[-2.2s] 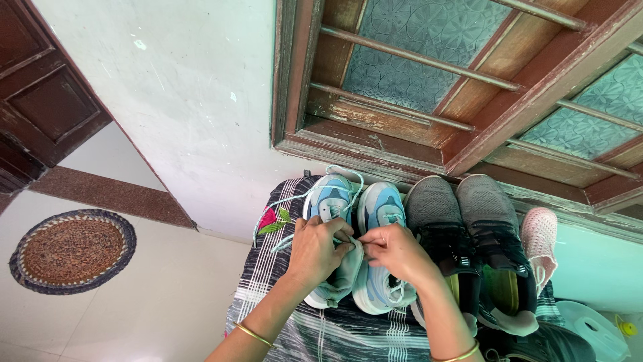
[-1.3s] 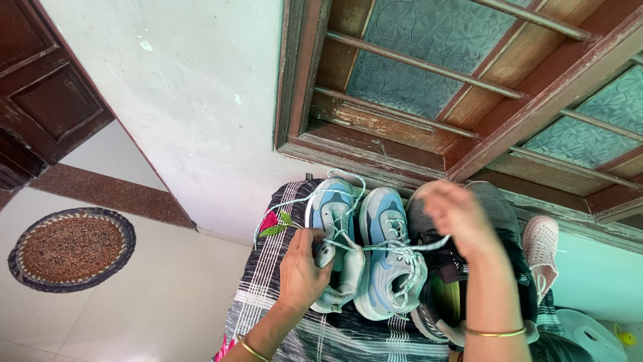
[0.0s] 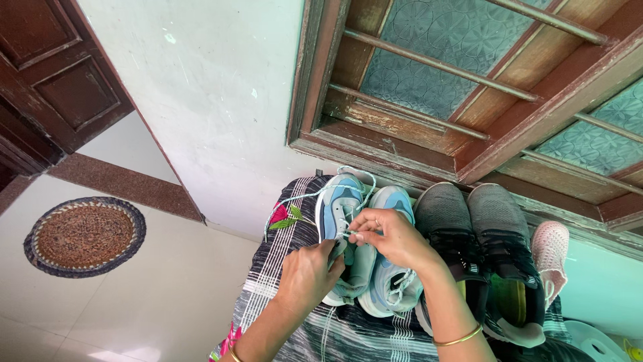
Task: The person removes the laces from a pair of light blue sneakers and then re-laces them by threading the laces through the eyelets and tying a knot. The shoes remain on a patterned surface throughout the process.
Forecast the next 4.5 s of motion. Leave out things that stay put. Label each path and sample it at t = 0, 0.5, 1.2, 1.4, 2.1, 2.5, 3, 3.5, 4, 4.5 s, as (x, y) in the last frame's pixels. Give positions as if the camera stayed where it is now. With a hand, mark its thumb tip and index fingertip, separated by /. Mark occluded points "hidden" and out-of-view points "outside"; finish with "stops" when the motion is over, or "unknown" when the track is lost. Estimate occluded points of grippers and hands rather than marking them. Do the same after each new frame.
light blue shoelace: (348, 229) (341, 230) (339, 233) (338, 233) (337, 234) (338, 236) (329, 234) (315, 234) (335, 229) (346, 200)
left hand: (340, 256)/(329, 253) (331, 251)/(327, 255) (331, 250)/(327, 244) (331, 250)/(327, 240) (330, 251)/(328, 240) (332, 246)/(329, 242) (295, 217)/(301, 225) (287, 191)/(286, 205) (332, 233)/(312, 241) (314, 203)/(311, 189)
right hand: (356, 236)/(352, 230) (350, 246)/(353, 243) (346, 252)/(352, 250) (341, 252)/(349, 251) (339, 250)/(346, 249) (339, 249)/(343, 243) (356, 266)/(373, 195) (354, 263)/(371, 211) (357, 248)/(379, 210) (368, 206)/(376, 198)

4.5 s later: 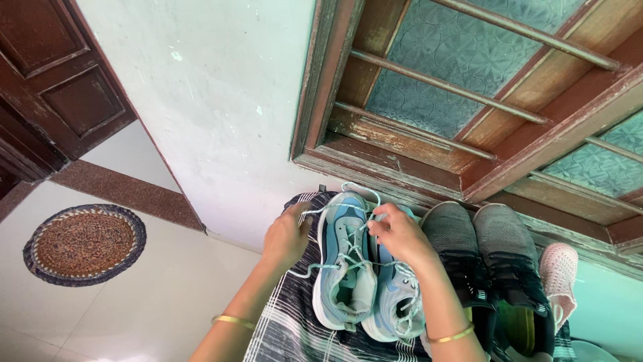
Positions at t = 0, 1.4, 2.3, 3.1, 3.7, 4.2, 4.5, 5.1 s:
light blue shoelace: (345, 216) (341, 220) (302, 176) (324, 192) (331, 204) stops
left hand: (312, 220)/(309, 206) (333, 230)/(322, 221) (223, 112)/(221, 87) (294, 159)/(288, 139) (322, 217)/(328, 212) (321, 222)/(334, 215) (330, 223)/(331, 219) (329, 225)/(333, 225)
right hand: (366, 223)/(374, 214) (358, 229)/(372, 236) (370, 201)/(358, 197) (336, 216)/(327, 216) (332, 205)/(332, 204) (345, 203)/(346, 210) (349, 229)/(344, 236) (350, 233)/(343, 233)

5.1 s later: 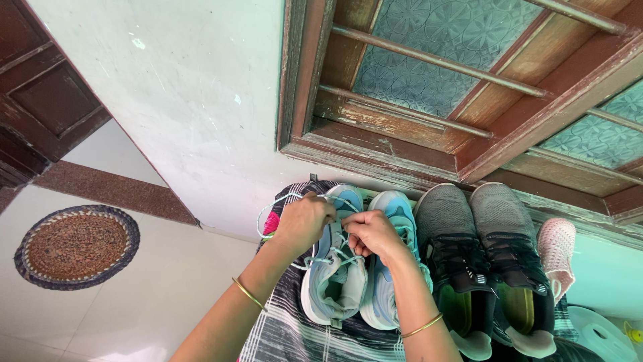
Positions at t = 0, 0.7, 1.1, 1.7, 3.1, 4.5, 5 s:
light blue shoelace: (325, 201) (323, 202) (325, 206) (317, 205) (320, 206) (352, 214) (351, 222)
left hand: (323, 220)/(327, 220) (329, 221)/(328, 217) (330, 222)/(325, 212) (339, 225)/(322, 216) (338, 229)/(322, 225) (338, 230)/(321, 207) (340, 231)/(318, 203)
right hand: (346, 227)/(339, 227) (341, 226)/(338, 223) (341, 229)/(339, 224) (340, 230)/(341, 229) (337, 225)/(335, 228) (421, 195)/(418, 195) (357, 229)/(360, 222)

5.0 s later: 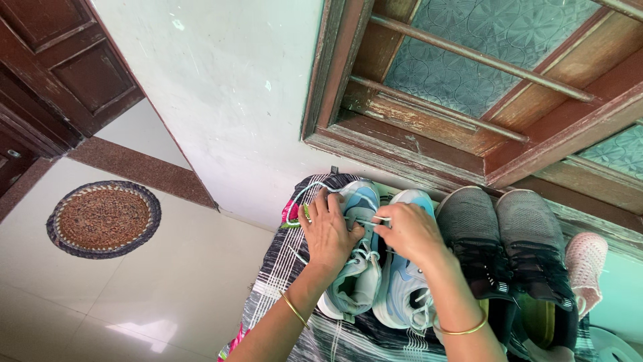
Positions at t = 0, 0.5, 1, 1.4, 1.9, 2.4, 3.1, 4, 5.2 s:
light blue shoelace: (370, 221) (378, 219) (363, 220) (370, 222) (394, 226) (369, 222) (404, 229) (370, 230) (371, 229)
left hand: (357, 229)/(337, 199) (357, 227)/(329, 194) (359, 228)/(314, 185) (357, 228)/(319, 178) (357, 227)/(325, 179) (354, 230)/(333, 184) (354, 229)/(349, 208) (353, 229)/(348, 210) (355, 225)/(353, 215)
right hand: (376, 228)/(379, 221) (412, 220)/(413, 210) (360, 223)/(363, 220) (375, 225)/(380, 222) (427, 226)/(431, 213) (367, 223)/(375, 219) (445, 239)/(453, 229) (368, 233)/(379, 234) (377, 235)/(385, 241)

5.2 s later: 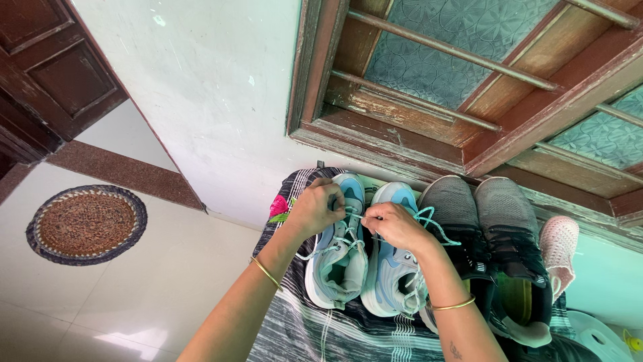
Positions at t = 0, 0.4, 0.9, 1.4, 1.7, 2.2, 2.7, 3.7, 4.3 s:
light blue shoelace: (358, 216) (360, 219) (364, 184) (343, 194) (340, 208) (346, 212) (347, 224) (287, 211) (288, 211)
left hand: (342, 213)/(340, 203) (346, 201)/(348, 185) (366, 156)/(369, 153) (289, 136)/(278, 122) (353, 197)/(355, 184) (339, 202)/(345, 199) (343, 215)/(349, 214) (349, 222)/(350, 219) (348, 224)/(354, 210)
right hand: (363, 222)/(371, 228) (379, 182)/(368, 176) (390, 122)/(382, 102) (378, 177)/(376, 157) (356, 185)/(362, 169) (364, 208)/(363, 210) (354, 218)/(363, 219) (368, 220)/(363, 216) (365, 225)/(360, 218)

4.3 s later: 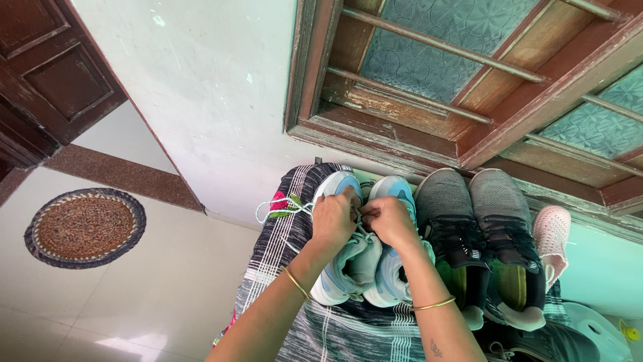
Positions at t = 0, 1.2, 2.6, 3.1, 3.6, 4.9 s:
light blue shoelace: (289, 206) (363, 210) (392, 193) (369, 215) (360, 213) (360, 215)
left hand: (349, 218)/(354, 204) (358, 218)/(327, 179) (347, 231)/(332, 212) (344, 228)/(330, 203) (346, 224)/(345, 204) (349, 219)/(344, 216)
right hand: (366, 219)/(361, 212) (370, 204)/(368, 208) (415, 177)/(409, 185) (366, 218)/(372, 212) (357, 217)/(364, 213) (365, 218)/(368, 213)

